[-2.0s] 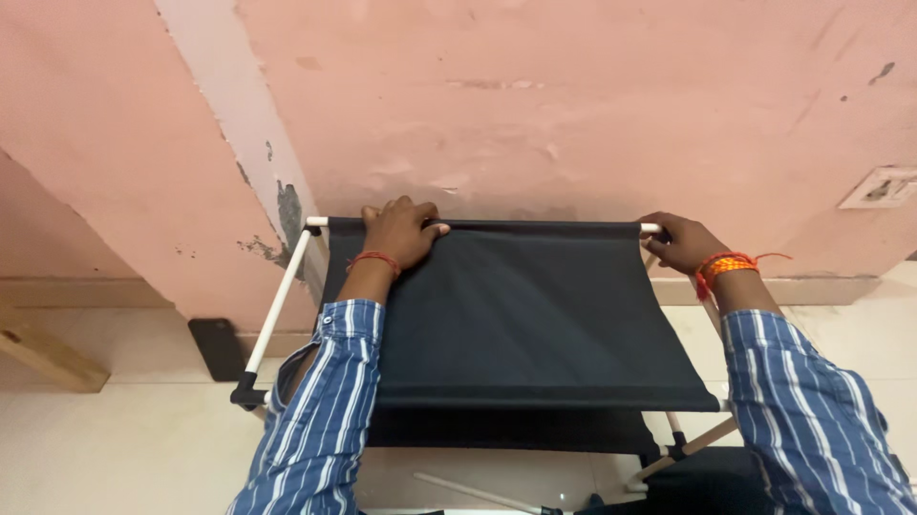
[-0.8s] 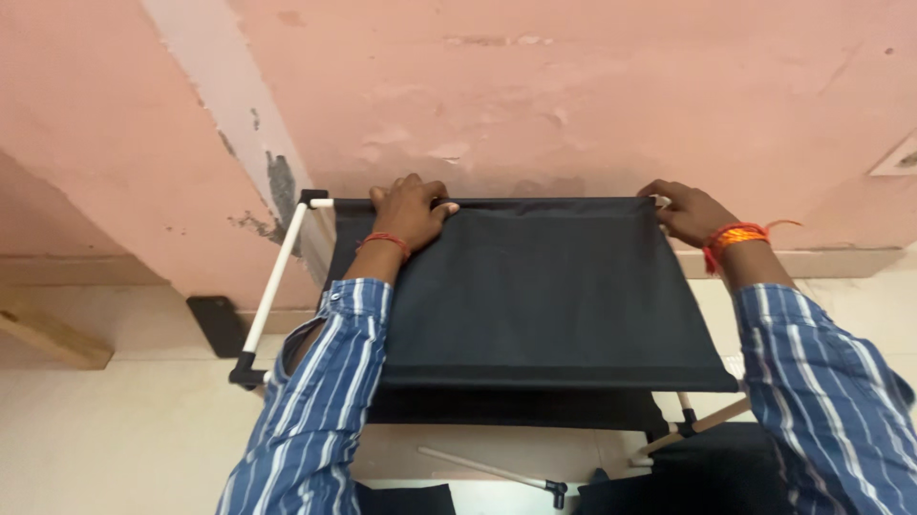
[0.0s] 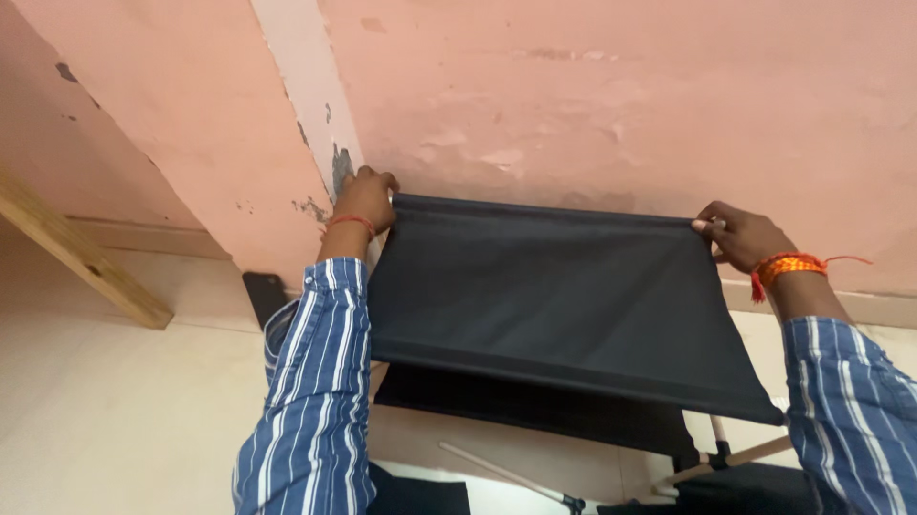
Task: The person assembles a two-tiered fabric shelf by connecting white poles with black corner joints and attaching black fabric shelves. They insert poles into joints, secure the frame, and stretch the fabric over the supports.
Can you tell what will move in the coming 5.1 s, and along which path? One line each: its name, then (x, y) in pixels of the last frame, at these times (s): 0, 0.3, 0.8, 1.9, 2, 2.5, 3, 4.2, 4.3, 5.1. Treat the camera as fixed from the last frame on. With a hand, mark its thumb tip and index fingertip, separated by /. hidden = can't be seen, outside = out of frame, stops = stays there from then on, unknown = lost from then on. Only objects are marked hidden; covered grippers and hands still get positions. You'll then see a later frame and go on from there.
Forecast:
two-tier black fabric shelf rack: (552, 315) (551, 314) (550, 314) (548, 313) (550, 312) (554, 314) (546, 314) (543, 308) (543, 308) (559, 286)
left hand: (383, 205)/(394, 190) (382, 197)/(388, 184) (386, 191)/(383, 181) (384, 183)/(379, 183) (382, 182)/(379, 182) (386, 196)/(377, 176) (392, 170)/(374, 197) (297, 373)/(268, 354) (342, 397)/(315, 374) (385, 387)/(352, 367)
right hand: (695, 221)/(697, 225) (697, 220)/(699, 224) (691, 223)/(698, 225) (701, 222)/(705, 227) (700, 220)/(706, 225) (701, 222)/(715, 228) (701, 211)/(716, 246) (710, 489)/(751, 443) (719, 469)/(747, 427) (727, 436)/(747, 409)

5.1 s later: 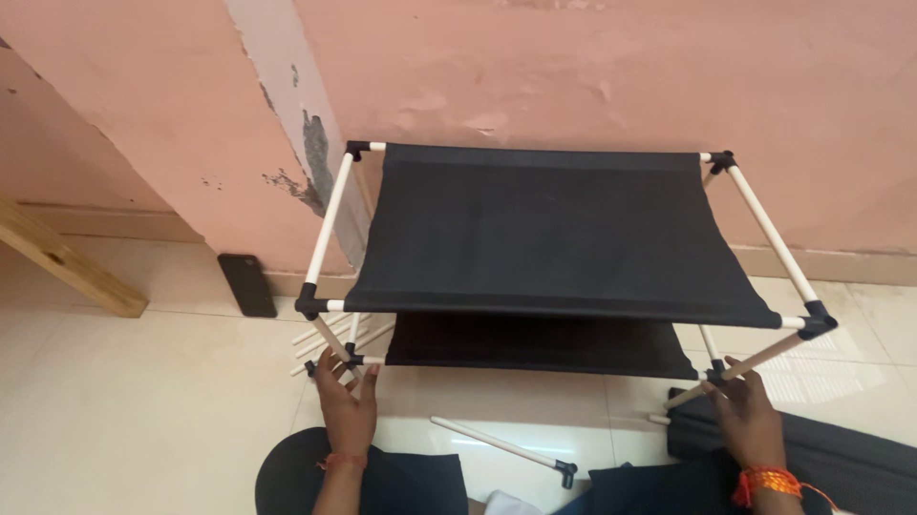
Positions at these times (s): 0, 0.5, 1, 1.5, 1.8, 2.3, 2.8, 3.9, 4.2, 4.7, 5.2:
two-tier black fabric shelf rack: (545, 255) (537, 251) (554, 250) (565, 254) (558, 263) (553, 253) (638, 261) (615, 261) stops
black three-way corner joint: (308, 302) (308, 302) (308, 302) (308, 302) (308, 302) (311, 323) (447, 336) (409, 335) (403, 337) (399, 342) (401, 355)
left hand: (373, 369)/(337, 352) (451, 443)/(467, 416) (457, 444)/(465, 433) (475, 442)/(471, 421) (389, 380)/(369, 377) (326, 321)/(346, 321) (461, 349)/(488, 351) (445, 354)/(473, 339) (440, 348)/(459, 344) (441, 338)/(461, 345) (435, 344)/(474, 359)
right hand: (712, 389)/(730, 363) (689, 393)/(722, 383) (693, 394)/(724, 379) (698, 394)/(748, 374) (720, 388)/(779, 369) (720, 379)/(775, 364) (540, 408)/(554, 369) (470, 352)/(460, 327) (471, 349)/(457, 325) (470, 350)/(465, 334) (464, 361)/(479, 335)

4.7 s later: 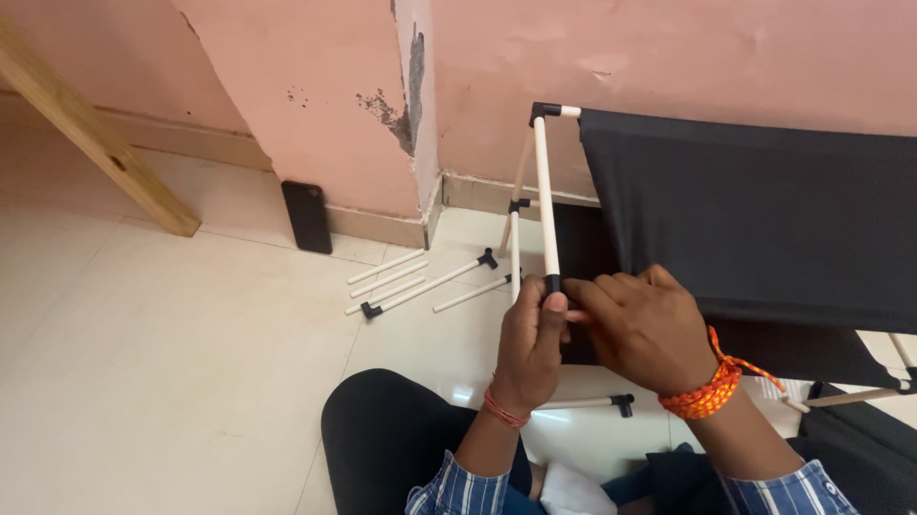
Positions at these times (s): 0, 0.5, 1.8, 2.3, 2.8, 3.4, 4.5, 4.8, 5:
two-tier black fabric shelf rack: (745, 243) (750, 243) (778, 232) (776, 243) (763, 240) (759, 239) (768, 252) stops
black three-way corner joint: (555, 292) (566, 301) (547, 253) (541, 253) (542, 253) (542, 250) (540, 272) stops
left hand: (558, 294)/(567, 304) (548, 300)/(580, 321) (555, 231)/(557, 256) (547, 229)/(548, 262) (543, 228)/(544, 263) (545, 225)/(543, 263) (549, 283)/(560, 291) (545, 283)/(557, 291) (544, 292)/(558, 293)
right hand: (578, 312)/(575, 293) (577, 323)/(596, 297) (515, 218)/(544, 214) (515, 208)/(545, 212) (511, 205)/(543, 205) (512, 202)/(544, 204) (574, 302)/(568, 278) (569, 297)/(565, 281) (560, 301)/(572, 278)

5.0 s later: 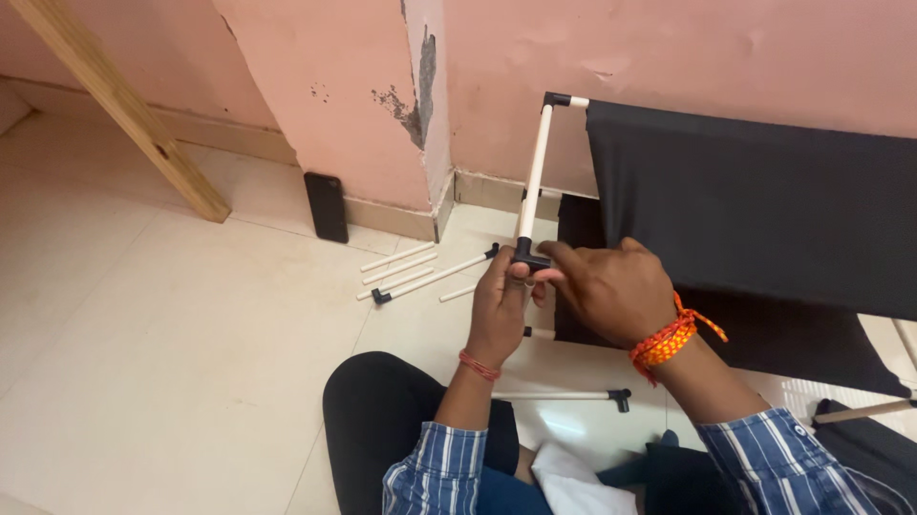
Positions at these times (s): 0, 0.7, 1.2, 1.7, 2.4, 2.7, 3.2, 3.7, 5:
two-tier black fabric shelf rack: (734, 236) (735, 236) (737, 238) (726, 239) (723, 236) (727, 236) (724, 231) (724, 228) (715, 216)
black three-way corner joint: (526, 256) (532, 257) (530, 240) (518, 250) (507, 253) (505, 255) (520, 239) (527, 245) (532, 241)
left hand: (524, 264)/(541, 270) (560, 272)/(526, 220) (554, 250)/(535, 235) (521, 253)/(524, 240) (514, 274)/(495, 244) (501, 276)/(483, 235) (514, 258)/(514, 227) (520, 263)/(530, 235) (524, 249)/(527, 219)
right hand: (540, 276)/(553, 256) (556, 220)/(539, 186) (514, 189)/(502, 172) (505, 183)/(499, 177) (529, 202)/(542, 161) (553, 257)/(552, 223) (555, 268)/(558, 241) (551, 266)/(559, 242) (528, 267)/(529, 201)

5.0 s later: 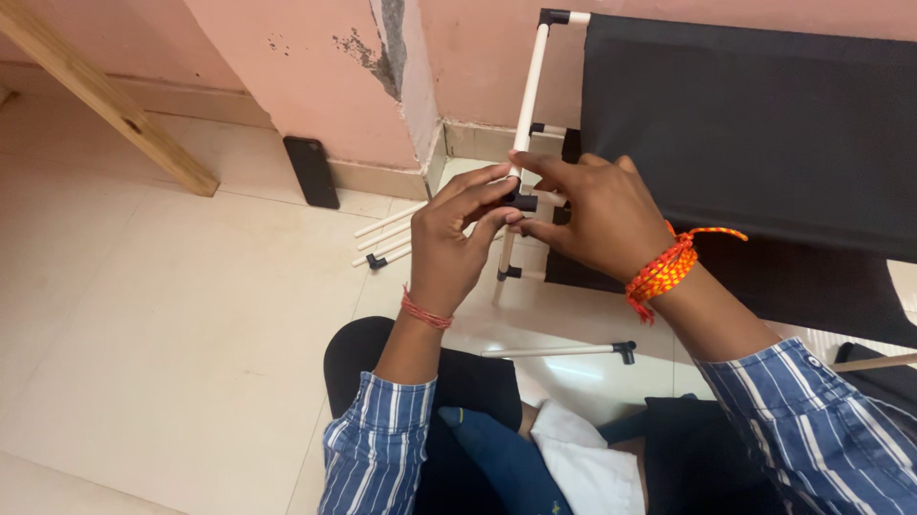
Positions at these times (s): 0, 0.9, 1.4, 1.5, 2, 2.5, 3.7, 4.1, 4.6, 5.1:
two-tier black fabric shelf rack: (731, 160) (731, 170) (733, 165) (731, 163) (720, 153) (725, 162) (744, 176) (762, 172) (793, 177) (815, 229)
black three-way corner joint: (520, 199) (523, 198) (520, 195) (521, 193) (520, 185) (524, 196) (514, 216) hidden hidden hidden
left hand: (511, 209)/(513, 174) (522, 212)/(521, 186) (515, 207)/(515, 181) (513, 205)/(514, 180) (513, 201)/(515, 174) (517, 206)/(530, 184) (487, 206)/(513, 220) (502, 193)/(545, 227) (510, 198)/(542, 234) (564, 304)/(571, 326)
right hand: (518, 229)/(516, 153) (528, 222)/(526, 152) (532, 217)/(550, 191) (531, 217)/(554, 190) (538, 204)/(557, 184) (547, 213)/(556, 193) (492, 233)/(503, 171) (473, 278)/(526, 144) (478, 281)/(526, 161) (553, 344)/(560, 262)

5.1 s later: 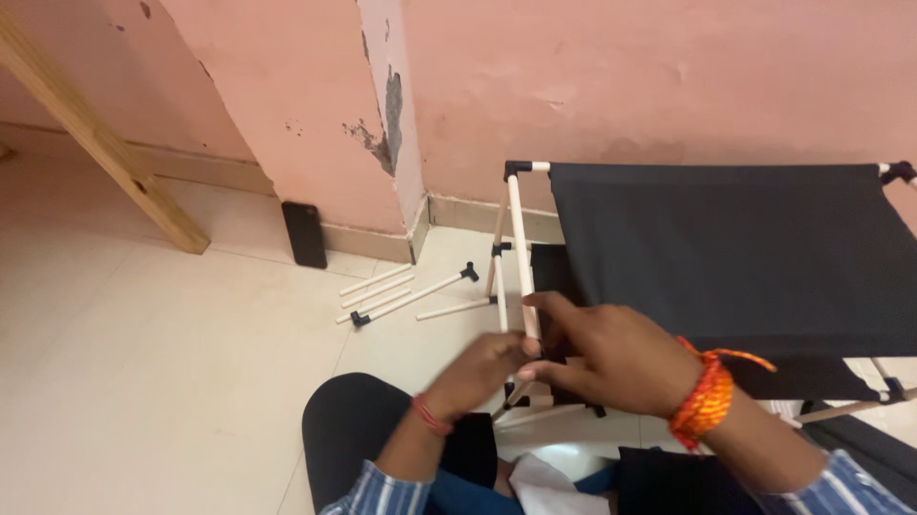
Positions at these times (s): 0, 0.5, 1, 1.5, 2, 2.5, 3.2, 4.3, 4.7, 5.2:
left hand: (534, 344)/(542, 365) (506, 166)/(520, 177) (516, 161)/(517, 182) (513, 158)/(525, 178) (517, 166)/(525, 179) (510, 148)/(524, 189) (525, 180)/(524, 187) (519, 178)/(506, 168) (523, 177)/(526, 149) (518, 173)/(518, 156)
right hand: (522, 372)/(528, 306) (506, 146)/(512, 148) (499, 148)/(513, 167) (497, 147)/(516, 164) (508, 157)/(526, 180) (497, 143)/(529, 171) (498, 139)/(521, 169) (526, 163)/(536, 169) (535, 168)/(537, 167) (537, 173)/(535, 162)

